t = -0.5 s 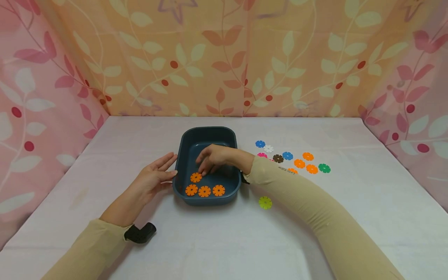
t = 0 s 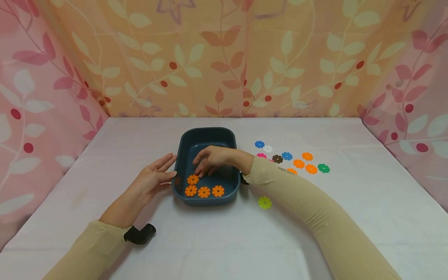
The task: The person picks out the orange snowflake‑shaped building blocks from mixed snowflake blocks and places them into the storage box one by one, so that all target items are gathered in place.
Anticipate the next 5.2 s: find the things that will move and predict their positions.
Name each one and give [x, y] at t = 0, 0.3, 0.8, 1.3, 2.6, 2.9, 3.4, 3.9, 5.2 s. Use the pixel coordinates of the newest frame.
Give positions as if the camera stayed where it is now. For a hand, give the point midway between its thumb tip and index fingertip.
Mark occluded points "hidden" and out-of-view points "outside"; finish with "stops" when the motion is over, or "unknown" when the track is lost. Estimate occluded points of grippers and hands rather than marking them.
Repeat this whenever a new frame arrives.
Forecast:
orange snowflake block: hidden hidden [261, 168] [261, 168] [261, 168] [261, 169] [261, 169] [262, 168] [253, 153]
right hand: [195, 167] [195, 158] [211, 155] [236, 151] [261, 168] [261, 169] [262, 170] [264, 169] [252, 150]

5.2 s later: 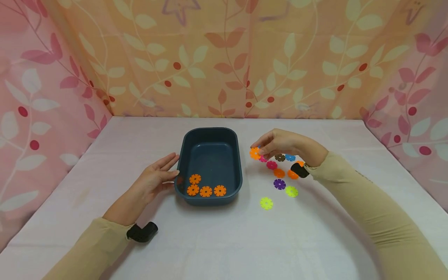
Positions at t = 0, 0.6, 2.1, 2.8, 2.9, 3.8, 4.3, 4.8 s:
orange snowflake block: [255, 153] [239, 152] [206, 167] [209, 178] stops
left hand: [175, 162] [174, 161] [177, 151] stops
right hand: [254, 150] [238, 149] [205, 165] [207, 173] [206, 173] [205, 169] [203, 168] [203, 157]

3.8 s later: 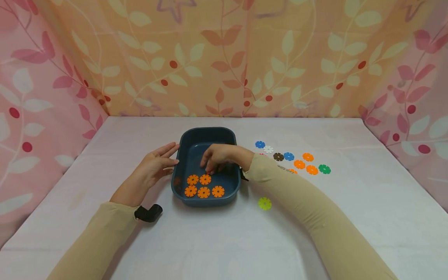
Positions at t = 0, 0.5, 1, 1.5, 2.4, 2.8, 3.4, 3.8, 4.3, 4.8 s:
right hand: [202, 170] [201, 168] [200, 157] [200, 179] [197, 167] [208, 154] [242, 146] [260, 153] [274, 167] [278, 174]

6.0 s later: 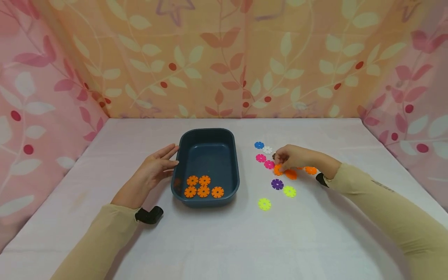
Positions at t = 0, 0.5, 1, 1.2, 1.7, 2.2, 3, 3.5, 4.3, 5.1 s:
orange snowflake block: [279, 170] [267, 162] [246, 155] [239, 155] [225, 158] [218, 173] [218, 179] stops
right hand: [279, 169] [267, 158] [245, 151] [238, 149] [221, 153] [210, 166] [210, 172] [209, 173] [210, 149] [254, 148]

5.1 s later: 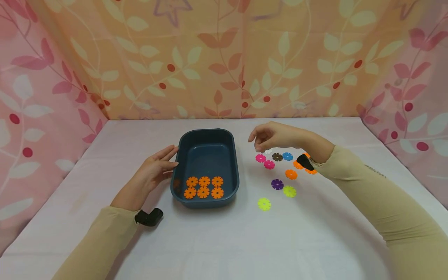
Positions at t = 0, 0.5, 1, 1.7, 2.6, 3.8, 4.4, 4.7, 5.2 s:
orange snowflake block: [291, 174] [291, 174] [291, 174] [291, 174] [291, 174] [280, 162] [261, 151] [249, 149] [233, 149]
right hand: [252, 148] [274, 157] [286, 167] [291, 176] [292, 176] [280, 160] [261, 148] [250, 145] [234, 144]

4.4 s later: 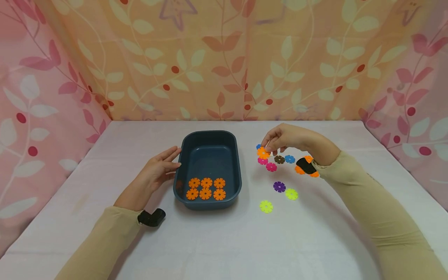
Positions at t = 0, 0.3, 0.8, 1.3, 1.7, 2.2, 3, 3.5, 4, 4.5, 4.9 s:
orange snowflake block: [264, 153] [252, 151] [236, 150] [226, 150] [212, 152] [204, 159] [199, 170] [195, 172] stops
right hand: [264, 150] [252, 147] [237, 145] [227, 145] [213, 148] [203, 154] [199, 165] [199, 163] [197, 149] [203, 140] [215, 139]

